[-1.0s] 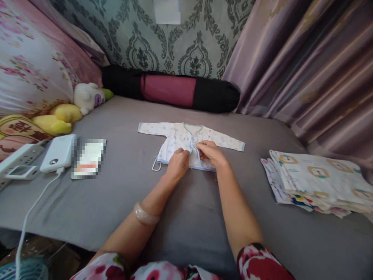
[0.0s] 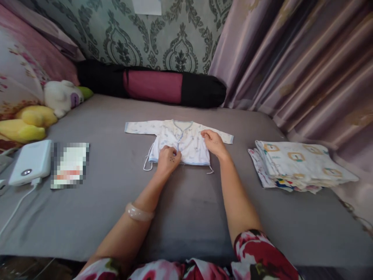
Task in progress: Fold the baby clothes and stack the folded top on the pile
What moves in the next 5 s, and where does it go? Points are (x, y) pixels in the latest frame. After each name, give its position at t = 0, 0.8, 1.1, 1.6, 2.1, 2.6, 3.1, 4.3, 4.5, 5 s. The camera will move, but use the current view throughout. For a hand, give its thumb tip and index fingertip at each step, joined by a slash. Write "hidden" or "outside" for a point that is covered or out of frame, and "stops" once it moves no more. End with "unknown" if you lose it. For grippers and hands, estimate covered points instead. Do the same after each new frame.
left hand: (178, 152)/(178, 156) (180, 152)/(178, 157) (161, 144)/(159, 145) (154, 151)/(153, 152) (153, 154)/(152, 154) (162, 150)/(163, 142) (168, 149)/(172, 144) (178, 158)/(183, 148) stops
right hand: (204, 135)/(198, 133) (188, 166)/(187, 155) (186, 138)/(182, 139) (181, 133)/(178, 130) (182, 130)/(181, 128) (167, 129)/(168, 123) (172, 121)/(169, 118) (185, 142)/(182, 134) (185, 137)/(187, 130) (184, 127)/(188, 122)

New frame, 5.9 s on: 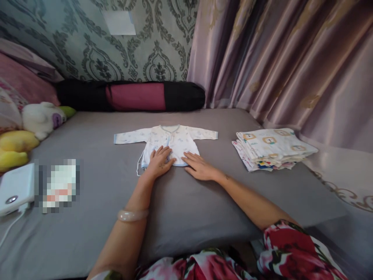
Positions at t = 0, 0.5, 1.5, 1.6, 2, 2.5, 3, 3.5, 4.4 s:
left hand: (174, 159)/(173, 150) (188, 145)/(190, 142) (198, 146)/(194, 138) (197, 146)/(194, 138) (196, 143)/(193, 140) (192, 136)/(191, 130) (195, 137)/(191, 129) (191, 134)/(185, 125) (165, 148)/(161, 140)
right hand: (185, 166)/(180, 159) (198, 138)/(194, 138) (214, 129)/(211, 128) (216, 132)/(216, 131) (215, 134)/(219, 134) (216, 124)/(216, 124) (211, 118)/(209, 119) (202, 120)/(200, 119) unknown

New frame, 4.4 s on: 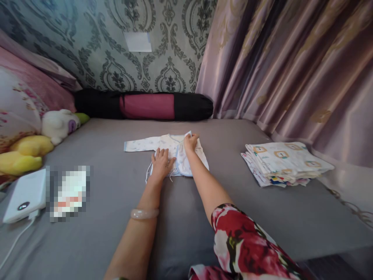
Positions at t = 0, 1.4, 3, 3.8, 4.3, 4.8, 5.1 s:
left hand: (174, 158)/(169, 150) (174, 159)/(174, 152) (146, 174)/(145, 173) (122, 161)/(122, 164) (159, 141)/(158, 139) (155, 160)/(153, 162) (156, 162)/(153, 164)

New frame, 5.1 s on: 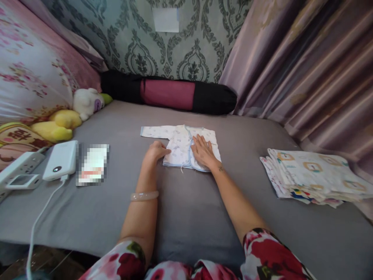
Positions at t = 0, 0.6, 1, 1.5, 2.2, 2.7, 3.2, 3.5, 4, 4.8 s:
left hand: (169, 152)/(166, 152) (185, 145)/(188, 140) (183, 144)/(181, 138) (185, 146)/(181, 141) (185, 147)/(180, 140) (183, 147)/(182, 139) (174, 141)/(178, 138) (160, 138)/(165, 134) (172, 141)/(173, 131) (176, 146)/(180, 138)
right hand: (192, 147)/(192, 138) (192, 140)/(191, 137) (177, 124)/(176, 127) (175, 129)/(175, 127) (176, 128)/(174, 129) (147, 125)/(141, 124) (151, 122)/(147, 126) (168, 115)/(164, 118) (195, 119)/(188, 122) (204, 135)/(198, 136)

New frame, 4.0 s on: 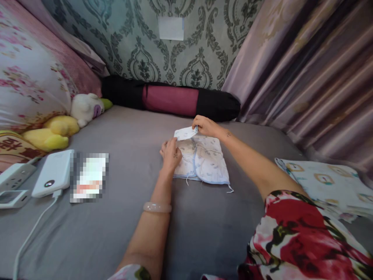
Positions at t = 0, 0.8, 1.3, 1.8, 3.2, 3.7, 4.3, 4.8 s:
left hand: (176, 150)/(177, 139) (179, 155)/(183, 146) (180, 153)/(181, 146) (175, 151)/(177, 144) (187, 154)/(186, 147) (191, 153)/(187, 147) (190, 155)/(187, 150) (189, 162)/(186, 151)
right hand: (200, 127)/(192, 130) (209, 143)/(202, 143) (182, 144)/(179, 138) (176, 141)/(175, 135) (197, 141)/(200, 137) (203, 143)/(206, 137) (228, 155)/(224, 154) (226, 178)/(226, 174)

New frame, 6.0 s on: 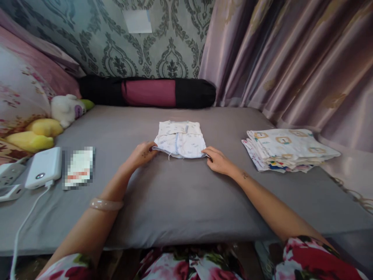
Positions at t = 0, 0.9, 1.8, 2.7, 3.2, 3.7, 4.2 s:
white baby top with blue trim: (180, 140) (180, 130) stops
left hand: (157, 151)/(158, 152) (159, 124)/(161, 126) (162, 122)/(158, 120) (184, 131)/(180, 125) (178, 130)/(181, 125) (179, 130)/(174, 125) (171, 128)/(168, 126)
right hand: (209, 158)/(199, 154) (202, 127)/(198, 123) (201, 125)/(201, 123) (187, 122)/(184, 119) (180, 128)/(180, 126) (183, 128)/(185, 123) (186, 128)/(188, 124)

